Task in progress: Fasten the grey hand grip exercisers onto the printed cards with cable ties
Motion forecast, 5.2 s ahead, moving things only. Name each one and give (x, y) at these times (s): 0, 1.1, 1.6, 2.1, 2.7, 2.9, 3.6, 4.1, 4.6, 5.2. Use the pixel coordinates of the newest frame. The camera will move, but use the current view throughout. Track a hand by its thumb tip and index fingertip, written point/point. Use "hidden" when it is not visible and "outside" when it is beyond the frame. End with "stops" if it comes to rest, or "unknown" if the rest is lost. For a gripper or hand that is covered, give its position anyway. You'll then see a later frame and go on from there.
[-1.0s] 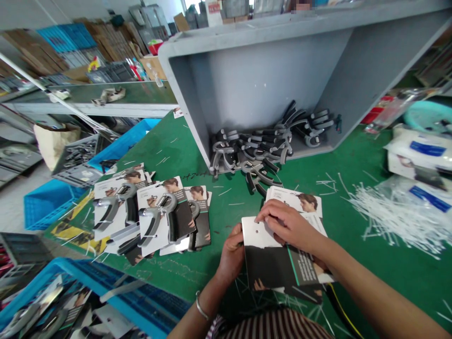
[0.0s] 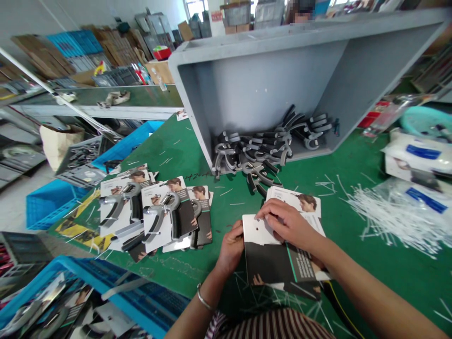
printed card: (278, 250) (278, 229) (287, 233) stops
grey hand grip exerciser: hidden hidden (263, 162) (293, 206) (289, 225) (287, 223) (289, 225) (289, 225) (287, 224) (292, 233)
white cable tie: (257, 218) (256, 239) (280, 251) (274, 257) stops
left hand: (256, 235)/(259, 231) (253, 225)/(251, 221) (263, 248)/(253, 223) (269, 204)/(268, 191) (284, 210)/(291, 208) (290, 217)/(294, 217) (288, 215)/(294, 212) (287, 217)/(295, 215) (287, 218)/(293, 216) (298, 225)/(295, 229)
right hand: (267, 215)/(258, 219) (283, 178)/(278, 178) (256, 169)/(258, 169) (318, 218)/(302, 230) (292, 229)/(292, 233) (291, 219)/(293, 222) (288, 223)/(289, 230) (288, 225)/(287, 230) (288, 224)/(287, 230) (291, 220)/(286, 207)

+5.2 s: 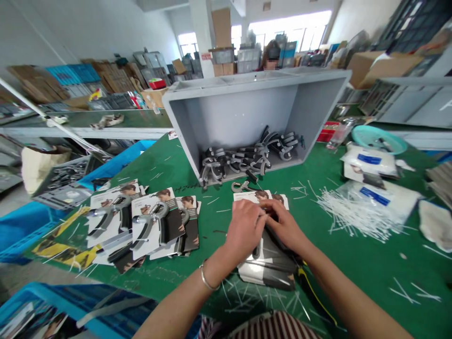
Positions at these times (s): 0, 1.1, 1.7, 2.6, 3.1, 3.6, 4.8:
printed card: (260, 234) (260, 234) (260, 234) (260, 234) (260, 234) (262, 222) (250, 216)
grey hand grip exerciser: (263, 226) (255, 223) (263, 221) (267, 222) (267, 220) (266, 216) (252, 213)
yellow-handled cutting pliers: (308, 282) (308, 282) (308, 282) (308, 282) (308, 282) (308, 282) (335, 268)
white cable tie: (254, 253) (254, 253) (259, 244) (265, 245) (266, 248) (260, 241) (247, 236)
left hand: (266, 218)/(265, 222) (241, 249)/(244, 247) (261, 243)/(264, 243) (267, 245)/(270, 245) (267, 248)/(264, 257) (266, 245)/(262, 222) (245, 223)/(239, 211)
right hand: (264, 216)/(259, 206) (261, 248)/(259, 251) (267, 241)/(269, 243) (272, 241)/(275, 248) (272, 244)/(273, 249) (270, 239)/(268, 239) (343, 280)/(321, 258)

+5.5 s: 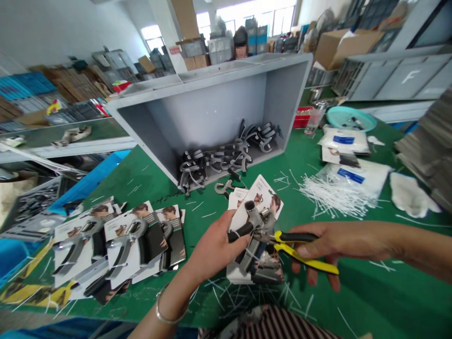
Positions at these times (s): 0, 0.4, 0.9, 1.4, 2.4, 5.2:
printed card: (254, 222) (254, 220) (255, 219) (253, 223) (262, 233) (33, 295)
grey hand grip exerciser: (258, 228) (257, 223) (259, 222) (259, 224) (263, 232) (30, 287)
yellow-handled cutting pliers: (293, 247) (293, 242) (293, 239) (295, 242) (284, 242) hidden
left hand: (247, 235)/(246, 215) (246, 233)/(244, 215) (250, 234)/(247, 212) (244, 223)/(242, 216) (247, 228)/(248, 225) (87, 282)/(75, 277)
right hand: (301, 256)/(282, 251) (303, 250)/(287, 253) (293, 247)/(295, 254) (302, 252)/(295, 255) (287, 254)/(292, 262) (167, 267)/(156, 246)

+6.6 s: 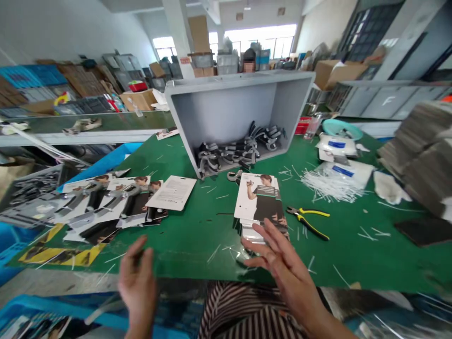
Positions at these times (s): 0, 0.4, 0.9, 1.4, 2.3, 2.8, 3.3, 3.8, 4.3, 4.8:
printed card: (258, 198) (258, 198) (258, 198) (261, 199) (265, 201) (269, 193) (269, 193) (255, 191) (243, 199) (244, 198)
white cable tie: hidden hidden hidden hidden (310, 184) (312, 188) (293, 201) (295, 183) (254, 183) (244, 192)
left hand: (150, 248)/(145, 237) (272, 279)/(270, 271) (280, 263)/(277, 251) unknown
right hand: (274, 249)/(270, 221) (299, 283)/(284, 246) (297, 252)/(283, 236) (320, 194)/(315, 191) (316, 179)/(315, 187) (321, 192)/(319, 193) (290, 202)/(288, 209) (290, 185)/(287, 186) (249, 184)/(246, 186) (243, 191)/(241, 194)

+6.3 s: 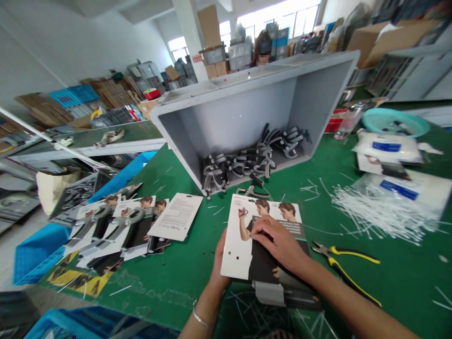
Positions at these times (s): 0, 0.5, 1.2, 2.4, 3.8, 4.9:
printed card: (253, 239) (258, 237) (262, 232) (268, 250) (270, 253) (276, 242)
white cable tie: hidden hidden (332, 217) (243, 228) (246, 233) (279, 262)
right hand: (255, 233)/(254, 236) (315, 228)/(314, 227) (331, 213)/(321, 207) (249, 227)/(246, 229) (246, 235)/(246, 237) (236, 185)/(236, 182)

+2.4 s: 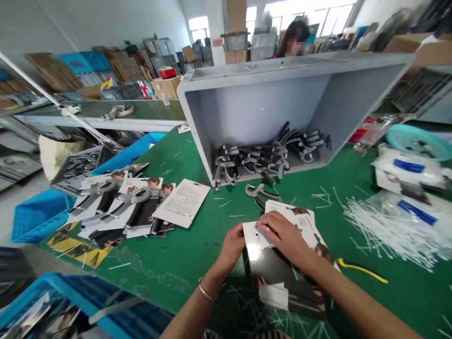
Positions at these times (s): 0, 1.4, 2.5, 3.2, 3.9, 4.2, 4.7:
printed card: (279, 252) (281, 256) (285, 245) (290, 246) stops
grey hand grip exerciser: (258, 192) (258, 192) (257, 188) (291, 223) (289, 237) stops
white cable tie: (260, 227) (263, 232) (293, 267) (295, 270) hidden hidden hidden
left hand: (256, 234)/(256, 228) (244, 224)/(245, 220) (273, 266)/(269, 248) (275, 228)/(279, 216) (293, 229)/(297, 228) stops
right hand: (262, 226)/(258, 227) (258, 233)/(258, 235) (249, 181)/(249, 178) (307, 223)/(295, 234) (294, 243)/(294, 246) (297, 233)/(296, 237) (294, 241)/(294, 247)

